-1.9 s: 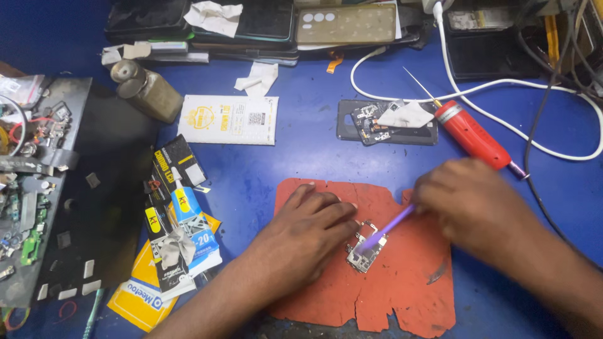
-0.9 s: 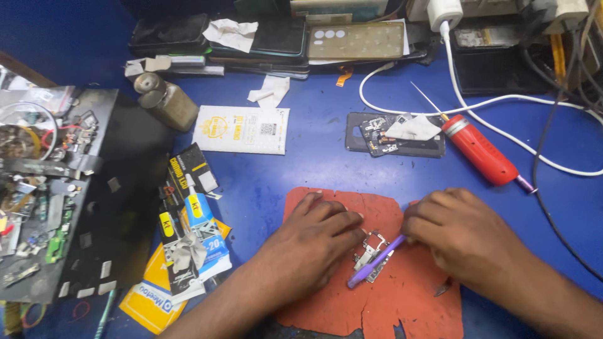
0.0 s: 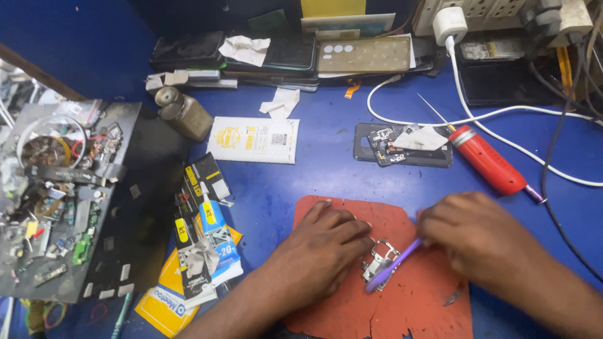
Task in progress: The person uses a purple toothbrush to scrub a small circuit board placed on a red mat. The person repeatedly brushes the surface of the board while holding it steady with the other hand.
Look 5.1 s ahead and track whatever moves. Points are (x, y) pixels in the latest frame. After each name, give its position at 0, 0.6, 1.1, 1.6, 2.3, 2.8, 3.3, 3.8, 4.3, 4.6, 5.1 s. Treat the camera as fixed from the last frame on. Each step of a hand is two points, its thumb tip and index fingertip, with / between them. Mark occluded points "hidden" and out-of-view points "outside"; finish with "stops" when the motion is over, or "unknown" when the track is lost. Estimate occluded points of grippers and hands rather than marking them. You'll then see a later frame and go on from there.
purple toothbrush: (399, 260) (466, 206) (412, 253) (403, 249) (394, 269) (409, 241) (406, 251) (395, 268) (407, 241) (407, 242) (401, 259)
left hand: (348, 261)/(369, 244) (377, 209)/(383, 190) (362, 218)/(375, 208) (361, 260)/(382, 247) (355, 263)/(382, 248) (355, 262)/(380, 247) (357, 266)/(382, 255) (352, 267)/(376, 256) (353, 269)/(376, 256) (351, 268)/(376, 256) (357, 269)/(379, 260)
right hand: (451, 242)/(432, 238) (481, 204)/(472, 203) (438, 232)/(427, 224) (426, 233)/(425, 227) (435, 241)/(430, 240) (437, 236)/(429, 229) (434, 243)/(433, 239) (432, 243)/(431, 242) (432, 230)/(427, 226) (435, 231)/(427, 229) (439, 247)/(425, 239)

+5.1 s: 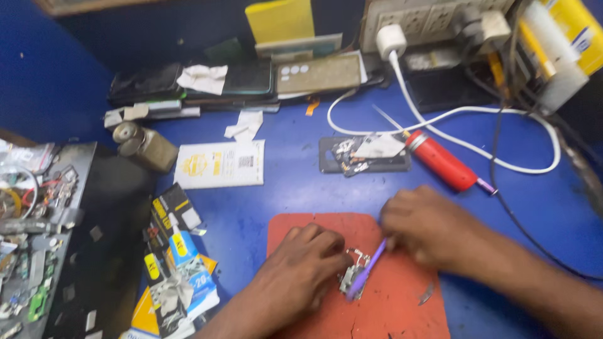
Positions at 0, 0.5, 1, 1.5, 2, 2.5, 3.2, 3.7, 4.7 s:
purple toothbrush: (371, 264) (366, 278) (375, 246) (368, 269) (373, 254) (377, 251) (376, 244) (368, 262) (378, 241)
right hand: (405, 248)/(390, 241) (403, 246)/(387, 244) (403, 230)/(390, 231) (396, 246)/(394, 243) (400, 236)/(394, 234) (395, 238)/(391, 232) (400, 231)/(392, 228) (401, 246)/(392, 241) (397, 230)/(393, 226)

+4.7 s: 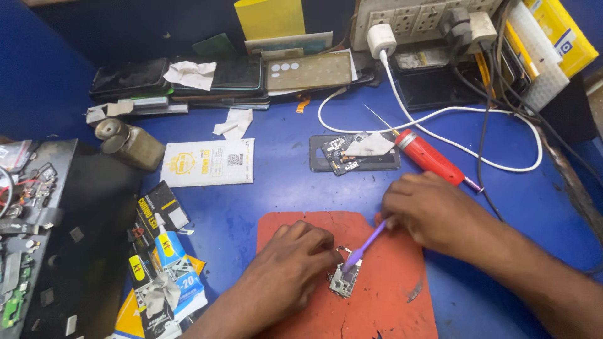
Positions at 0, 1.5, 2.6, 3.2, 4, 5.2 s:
purple toothbrush: (369, 241) (369, 252) (368, 248) (375, 240) (364, 274) (367, 274)
right hand: (388, 230)/(383, 226) (398, 235)/(384, 229) (400, 233)/(382, 226) (395, 230)/(394, 225) (408, 250)/(389, 249) (412, 249)/(394, 246)

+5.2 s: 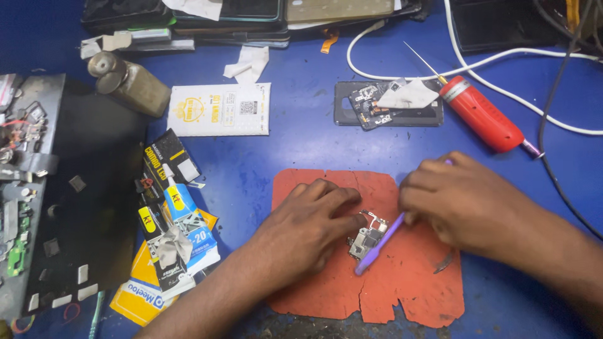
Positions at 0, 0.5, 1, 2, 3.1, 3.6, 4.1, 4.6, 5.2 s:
purple toothbrush: (386, 237) (398, 206) (393, 223) (397, 204) (381, 237) (391, 211) (391, 216) (381, 237) (381, 234)
right hand: (440, 215)/(421, 211) (435, 200)/(413, 192) (440, 212)/(414, 203) (436, 192)/(414, 187) (430, 212)/(411, 207) (437, 200)/(412, 190) (432, 207)/(410, 199) (428, 209)/(410, 205) (428, 211)/(410, 205)

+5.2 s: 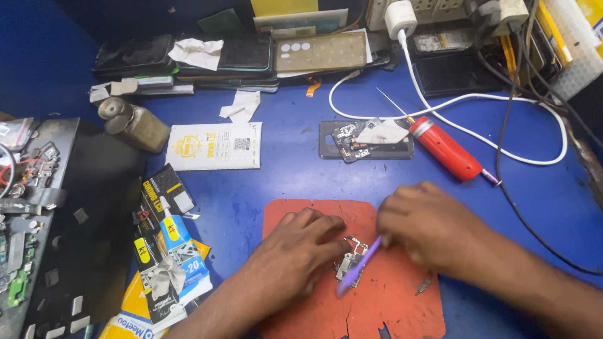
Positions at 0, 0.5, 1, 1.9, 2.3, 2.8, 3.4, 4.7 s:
purple toothbrush: (366, 259) (378, 228) (365, 261) (362, 264) (373, 246) (368, 255) (370, 246) (364, 261)
right hand: (407, 236)/(390, 230) (399, 217)/(389, 212) (403, 235)/(389, 230) (403, 234)/(383, 227) (405, 231)/(390, 224) (407, 232)/(387, 224) (411, 227)/(393, 221) (402, 231)/(386, 226)

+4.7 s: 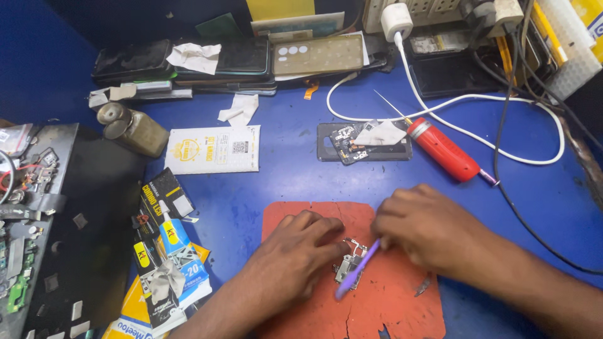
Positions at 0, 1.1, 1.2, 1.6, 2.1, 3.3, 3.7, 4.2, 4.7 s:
purple toothbrush: (364, 264) (369, 239) (361, 253) (356, 268) (363, 244) (369, 229) (356, 251) (369, 232) (355, 262)
left hand: (320, 265)/(346, 251) (322, 264)/(347, 248) (320, 263)/(346, 247) (319, 262)/(345, 248) (319, 262)/(346, 239) stops
right hand: (401, 234)/(385, 228) (403, 229)/(381, 221) (406, 241)/(378, 231) (393, 240)/(375, 235) (405, 236)/(380, 227) (399, 220)/(384, 214) (408, 235)/(379, 227) (404, 225)/(380, 217) (398, 238)/(376, 231)

